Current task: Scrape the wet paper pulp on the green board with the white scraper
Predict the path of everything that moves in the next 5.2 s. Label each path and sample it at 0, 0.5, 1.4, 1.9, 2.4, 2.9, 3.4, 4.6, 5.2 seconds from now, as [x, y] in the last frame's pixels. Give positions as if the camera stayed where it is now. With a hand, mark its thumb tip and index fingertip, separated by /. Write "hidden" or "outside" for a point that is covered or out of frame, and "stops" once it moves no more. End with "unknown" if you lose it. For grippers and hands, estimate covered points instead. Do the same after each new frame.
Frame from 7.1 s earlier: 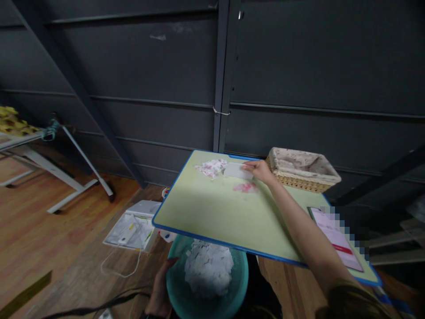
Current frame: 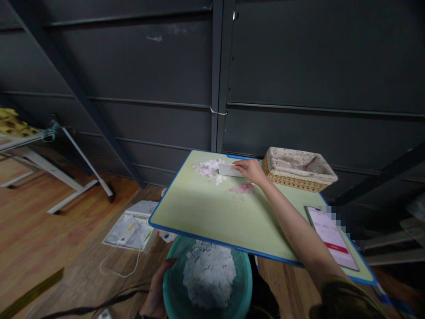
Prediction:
white scraper: [231, 170] [236, 168] [228, 179] [222, 186] [214, 204] [214, 219] [207, 220] [218, 218] [239, 167]
teal plastic basket with white paper pulp: hidden [208, 281] [206, 280] [207, 277] [204, 273] [203, 275] [204, 275] [206, 278] [207, 278]
small clump of white paper pulp: [220, 179] [221, 179] [214, 187] [213, 190] [205, 210] [204, 218] [205, 223] hidden hidden
right hand: [234, 166]/[231, 168] [241, 164]/[238, 164] [229, 172]/[228, 173] [227, 184]/[225, 187] [224, 210]/[220, 207] [225, 224]/[218, 220] [221, 228]/[213, 223] [233, 220]/[225, 217] [243, 164]/[241, 163]

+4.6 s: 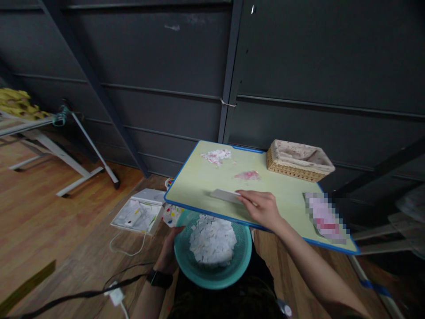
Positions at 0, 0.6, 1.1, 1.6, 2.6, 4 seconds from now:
white scraper: [227, 196] [244, 157] [242, 157] [243, 158] [233, 164] [229, 185]
teal plastic basket with white paper pulp: [213, 247] [213, 249] hidden hidden [216, 255] [214, 251]
left hand: [187, 227]/[189, 218] [188, 235]/[190, 234] unknown
right hand: [240, 197]/[234, 195] [248, 153]/[246, 153] [246, 152]/[242, 152] [246, 153]/[243, 154] [235, 156]/[235, 161] [231, 181]/[233, 179]

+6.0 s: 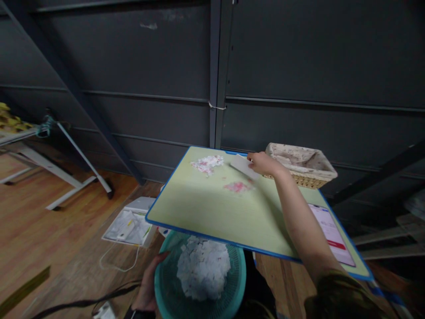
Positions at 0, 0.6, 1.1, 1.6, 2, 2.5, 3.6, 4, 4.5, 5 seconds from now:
white scraper: [244, 167] [236, 168] [231, 169] [227, 168] [236, 155] [236, 161] [235, 162] stops
left hand: [171, 256]/[171, 257] [173, 256]/[175, 253] [171, 256]/[171, 255] [173, 256]/[178, 252] [172, 255]/[178, 248] unknown
right hand: [251, 166]/[248, 165] [246, 169]/[240, 172] [244, 167]/[239, 170] [236, 166]/[226, 165] [243, 154]/[238, 151] [242, 160]/[238, 158] [243, 159]/[239, 158] [240, 159]/[236, 158] stops

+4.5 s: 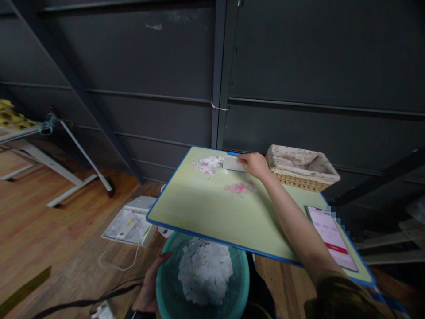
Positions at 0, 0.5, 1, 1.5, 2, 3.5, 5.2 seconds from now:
white scraper: [234, 163] [234, 164] [233, 164] [240, 166] [239, 168] [240, 173] [244, 173]
small clump of white paper pulp: hidden [223, 172] [222, 172] [224, 174] [224, 179] [226, 181] [222, 184]
right hand: [240, 161]/[237, 159] [240, 161]/[237, 159] [239, 162]/[235, 160] [245, 161]/[241, 160] [243, 163]/[238, 163] [242, 166]/[241, 170] [246, 166]/[244, 170]

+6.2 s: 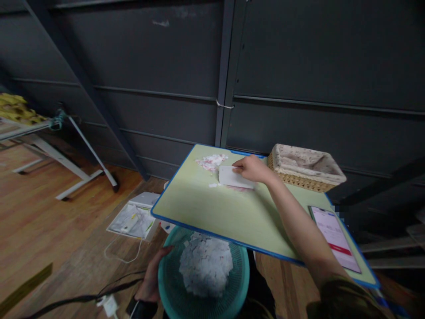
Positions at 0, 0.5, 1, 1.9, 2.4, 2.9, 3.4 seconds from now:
white scraper: [235, 177] [232, 168] [236, 178] [225, 181] [224, 182] [212, 201] [214, 216]
teal plastic basket with white paper pulp: [204, 273] [203, 273] [202, 271] [199, 265] [200, 265] [202, 260] [207, 257]
small clump of white paper pulp: [214, 185] [210, 187] [210, 187] [209, 192] [211, 197] [209, 202] hidden
left hand: [176, 250]/[176, 250] [175, 250]/[175, 249] [173, 249]/[175, 248] [172, 246]/[177, 241] [173, 245]/[179, 241] [174, 243]/[179, 238] [178, 244]/[186, 235]
right hand: [236, 171]/[238, 177] [237, 164]/[234, 166] [237, 172]/[237, 178] [228, 175]/[225, 177] [227, 178]/[224, 179] [225, 211]/[216, 206] [225, 221]/[217, 212]

